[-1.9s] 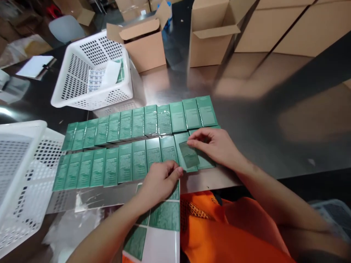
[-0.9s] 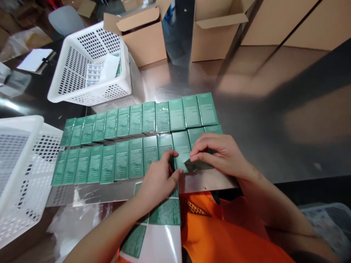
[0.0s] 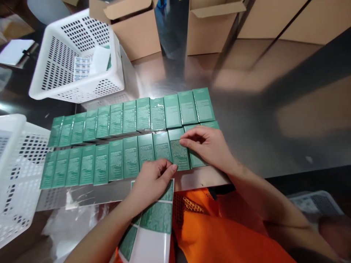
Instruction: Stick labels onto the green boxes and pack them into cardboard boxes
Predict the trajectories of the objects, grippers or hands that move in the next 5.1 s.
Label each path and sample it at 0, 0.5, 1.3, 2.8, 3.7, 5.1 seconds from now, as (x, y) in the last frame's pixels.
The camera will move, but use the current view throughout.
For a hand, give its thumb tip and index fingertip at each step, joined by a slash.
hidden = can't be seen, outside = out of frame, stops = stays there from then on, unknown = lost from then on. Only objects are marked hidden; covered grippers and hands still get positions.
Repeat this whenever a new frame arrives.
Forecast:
white backing sheet of green labels: (150, 223) (154, 224) (140, 232) (122, 179) (155, 162) (154, 161)
green label sticker: hidden hidden hidden (176, 157) (173, 112) hidden
left hand: (176, 164)/(170, 177) (177, 163)/(174, 176) (159, 160)/(159, 172) (121, 124)/(119, 135) (169, 120)/(166, 129) (128, 107)/(133, 129)
right hand: (180, 140)/(181, 141) (180, 138)/(181, 142) (172, 144)/(178, 127) (190, 138)/(193, 133) (173, 100)/(175, 102) (156, 130)/(160, 119)

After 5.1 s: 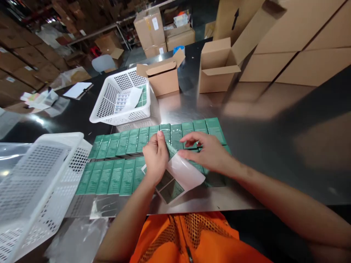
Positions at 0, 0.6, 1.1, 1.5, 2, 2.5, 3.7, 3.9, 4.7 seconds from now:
white backing sheet of green labels: (177, 175) (185, 176) (157, 189) (183, 185) (187, 180) (187, 181) (180, 169) (182, 170) (163, 202)
green label sticker: hidden hidden (211, 133) (205, 133) (203, 135) stops
left hand: (160, 133)/(161, 148) (172, 143)/(169, 146) (180, 138)/(181, 145) (199, 141)/(196, 149) (199, 142)/(198, 150) (198, 144)/(197, 149) (151, 135)/(146, 131) (157, 161)/(149, 145) (139, 194)/(136, 194)
right hand: (178, 150)/(181, 142) (184, 172)/(180, 177) (216, 122)/(219, 121) (204, 125)/(206, 125) (200, 125)/(202, 126) (201, 127)/(202, 127) (194, 185)/(195, 164) (195, 184)/(190, 169) (193, 189)/(192, 184)

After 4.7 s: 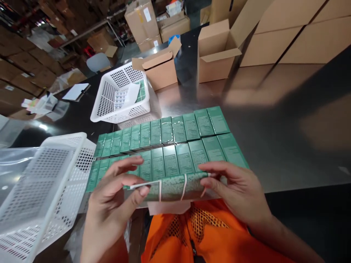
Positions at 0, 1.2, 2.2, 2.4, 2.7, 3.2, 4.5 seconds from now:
white backing sheet of green labels: (171, 190) (178, 214) (188, 238) (192, 239) (188, 238) (187, 177) (192, 235)
green label sticker: hidden (226, 151) (219, 158) (218, 158) (220, 158) hidden (218, 153)
left hand: (146, 184)/(143, 184) (216, 161)/(210, 165) (217, 169)/(214, 180) (216, 169)/(213, 179) (217, 167)/(210, 181) (173, 129)/(174, 148) (235, 164)/(228, 177)
right hand: (200, 176)/(198, 171) (224, 138)/(223, 137) (214, 145)/(216, 147) (214, 146)/(217, 147) (210, 146)/(218, 136) (214, 165)/(216, 153) (236, 143)/(233, 131)

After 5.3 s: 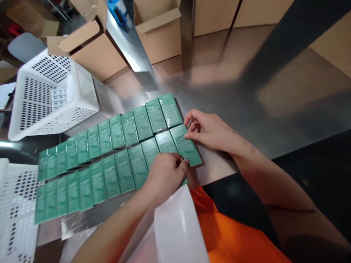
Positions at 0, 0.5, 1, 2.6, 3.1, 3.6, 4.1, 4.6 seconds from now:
white backing sheet of green labels: (173, 228) (172, 227) (160, 179) outside stops
left hand: (185, 160)/(182, 173) (184, 164)/(181, 175) (108, 134)/(121, 147) unknown
right hand: (185, 137)/(186, 127) (183, 133)/(188, 119) (156, 160)/(163, 143) unknown

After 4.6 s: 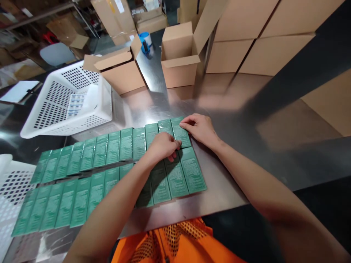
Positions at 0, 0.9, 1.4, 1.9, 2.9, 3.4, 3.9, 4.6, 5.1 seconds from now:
pair of green boxes: (33, 186) (33, 186) (33, 186) (33, 186) (83, 171) (93, 172) (93, 172) (69, 183) (69, 182)
left hand: (180, 143)/(178, 151) (32, 258)/outside unknown
right hand: (181, 124)/(180, 125) (181, 142)/(171, 124) (135, 139)/(141, 121) (46, 158)/(51, 146) (83, 155)/(92, 139) (85, 159)/(89, 142) (81, 159)/(87, 144) (78, 157)/(66, 158) (80, 153)/(58, 148)

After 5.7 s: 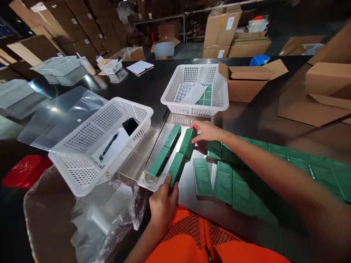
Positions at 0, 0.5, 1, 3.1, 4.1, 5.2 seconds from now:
pair of green boxes: (183, 156) (172, 151) stops
pair of green boxes: (208, 162) (208, 162) (210, 161) (175, 152) stops
pair of green boxes: (227, 162) (227, 162) (227, 162) (189, 153) (183, 150) hidden
left hand: (174, 184)/(170, 175) (166, 176)/(160, 170) (197, 190)/(185, 175) (185, 185)/(183, 172) (176, 183)/(171, 172) (187, 177)/(162, 154)
right hand: (193, 143)/(190, 130) (184, 138)/(183, 130) (212, 143)/(206, 129) (198, 146)/(195, 131) (186, 144)/(183, 125) unknown

